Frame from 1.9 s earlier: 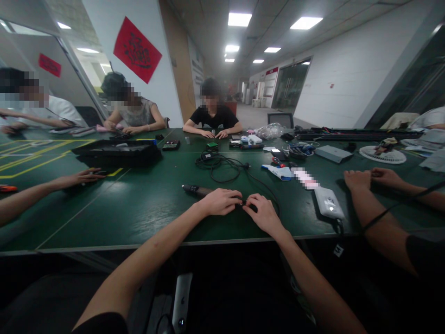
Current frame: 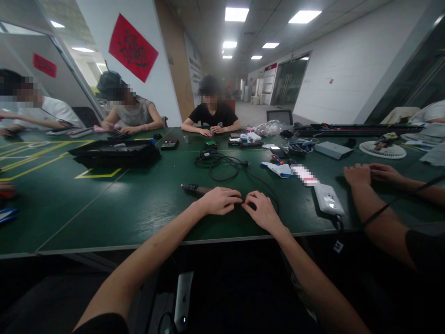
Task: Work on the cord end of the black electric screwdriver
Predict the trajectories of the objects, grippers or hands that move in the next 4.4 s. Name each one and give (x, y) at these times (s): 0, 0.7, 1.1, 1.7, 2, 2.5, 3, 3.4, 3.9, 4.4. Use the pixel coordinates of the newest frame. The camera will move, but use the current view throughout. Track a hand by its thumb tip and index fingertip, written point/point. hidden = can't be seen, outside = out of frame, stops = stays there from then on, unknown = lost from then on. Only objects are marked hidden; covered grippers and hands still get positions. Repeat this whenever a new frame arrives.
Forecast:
black corded electric screwdriver: (206, 192) (206, 191) (206, 192) (206, 192) (204, 192) (115, 209) (89, 220) (107, 214) (181, 198) (201, 196)
left hand: (235, 204)/(243, 202) (234, 204)/(244, 201) (236, 204)/(241, 201) (239, 203)/(242, 202) (237, 202)/(238, 201) (164, 180)/(161, 181) (141, 182)/(134, 182) (184, 185)/(181, 186) (249, 213)/(251, 208) (259, 215)/(260, 212)
right hand: (244, 204)/(246, 206) (244, 204)/(246, 206) (244, 204)/(246, 206) (244, 204)/(244, 205) (244, 203)/(244, 205) (251, 206)/(248, 212) (252, 203)/(250, 211) (252, 200)/(248, 208) (248, 202)/(248, 206) (260, 199)/(250, 190)

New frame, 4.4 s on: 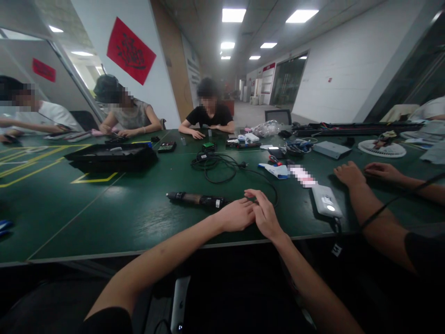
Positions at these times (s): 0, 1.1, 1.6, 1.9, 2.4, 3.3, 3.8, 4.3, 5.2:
left hand: (255, 218)/(256, 215) (229, 205)/(230, 201) (234, 208)/(233, 205) (234, 208)/(235, 204) (235, 208)/(235, 208) (233, 210)/(240, 206) (235, 208)/(240, 205) (235, 209)/(241, 203) (235, 208)/(244, 201)
right hand: (255, 202)/(244, 193) (242, 206)/(240, 207) stops

